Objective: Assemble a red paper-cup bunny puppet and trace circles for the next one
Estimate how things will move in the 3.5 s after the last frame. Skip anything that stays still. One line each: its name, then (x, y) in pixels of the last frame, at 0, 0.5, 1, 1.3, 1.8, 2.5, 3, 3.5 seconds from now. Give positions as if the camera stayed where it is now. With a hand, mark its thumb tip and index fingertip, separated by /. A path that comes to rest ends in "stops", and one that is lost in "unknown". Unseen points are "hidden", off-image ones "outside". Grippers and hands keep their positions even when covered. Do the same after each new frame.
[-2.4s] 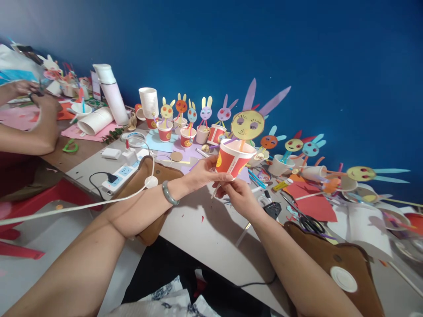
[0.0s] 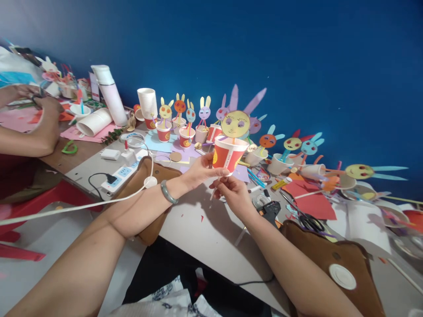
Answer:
left hand: (233, 173)/(227, 163) (233, 172)/(230, 162) (215, 145)/(213, 143) (214, 144)/(211, 144) (216, 148)/(211, 148) (205, 154)/(206, 154) (216, 152)/(213, 144) (214, 155)/(217, 144)
right hand: (213, 179)/(215, 185) (213, 179)/(216, 184) (216, 176)/(221, 183) (216, 176)/(221, 181) (220, 174)/(223, 175) (219, 176)/(220, 180) (218, 175)/(222, 179) (214, 179)/(216, 181)

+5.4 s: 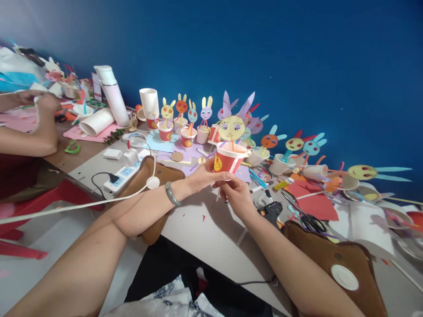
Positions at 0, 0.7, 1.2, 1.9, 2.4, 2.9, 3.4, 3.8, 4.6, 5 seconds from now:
red paper-cup bunny puppet with yellow face and purple ears: (231, 151) (230, 150) (228, 149) (236, 152) (235, 154) (232, 154) (228, 156) (224, 157) (234, 152) (228, 150)
left hand: (239, 174)/(228, 169) (238, 174)/(226, 171) (236, 169)/(228, 167) (227, 157)/(229, 143) (223, 154)/(222, 152) (221, 157)/(219, 156) (219, 155)/(212, 138) (217, 158)/(214, 140) (233, 173)/(230, 160) (235, 173)/(226, 167)

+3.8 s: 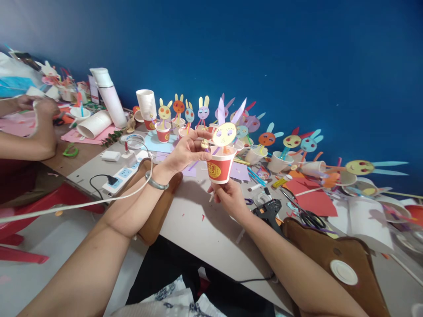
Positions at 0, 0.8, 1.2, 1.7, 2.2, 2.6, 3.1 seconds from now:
red paper-cup bunny puppet with yellow face and purple ears: (221, 156) (231, 151) (225, 148) (225, 149) (227, 148) (222, 143) (208, 133)
left hand: (213, 157)/(211, 139) (231, 172)/(228, 158) (232, 172)/(224, 166) (234, 174)/(224, 163) (234, 176)/(225, 164) (229, 170)/(223, 157) (217, 153)/(208, 138)
right hand: (210, 180)/(213, 187) (215, 176)/(218, 181) (211, 180)/(215, 184) (210, 182)/(214, 185) (210, 181)/(214, 184) (210, 179)/(212, 177) (216, 179)/(217, 175)

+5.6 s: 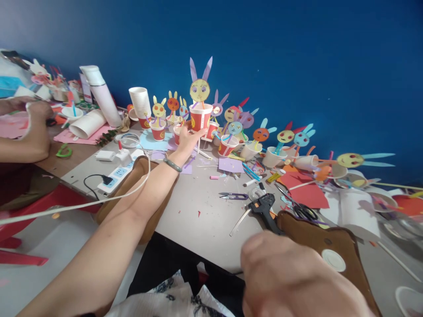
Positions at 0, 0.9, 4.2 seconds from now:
red paper-cup bunny puppet with yellow face and purple ears: (200, 108) (208, 107) (283, 119)
left hand: (208, 128)/(199, 120) (213, 129)/(202, 118) (216, 132)/(214, 135)
right hand: (250, 300)/(246, 295) (204, 139)/(205, 142) (260, 143)/(260, 141)

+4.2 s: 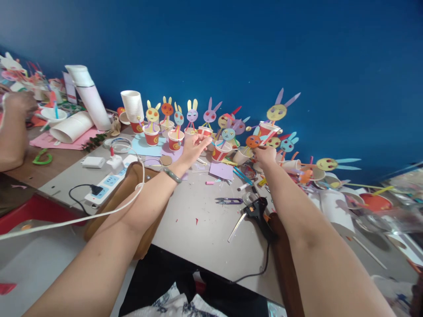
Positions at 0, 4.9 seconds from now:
right hand: (250, 148)/(250, 147) (261, 152)/(262, 149)

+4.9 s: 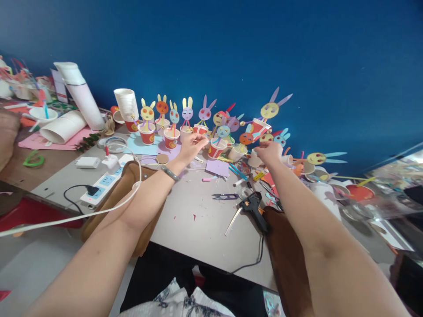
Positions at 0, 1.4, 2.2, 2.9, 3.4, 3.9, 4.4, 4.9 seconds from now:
small purple paper sheet: (217, 167) (220, 169) (226, 156) (225, 188) (218, 188) (215, 193) (216, 197) (218, 197)
left hand: (208, 140)/(207, 142) (212, 170)/(212, 172) (213, 157)/(210, 156) (216, 184)/(214, 188) (214, 162)/(209, 178) (216, 186)/(210, 180) (216, 197)/(213, 185) (220, 197)/(214, 185)
right hand: (255, 148)/(256, 145) (215, 221)/(216, 220) (220, 208)/(220, 211) (224, 202)/(225, 196) (225, 205)/(222, 208) (218, 208)/(220, 204) (218, 204)/(218, 207) (217, 203)/(219, 208)

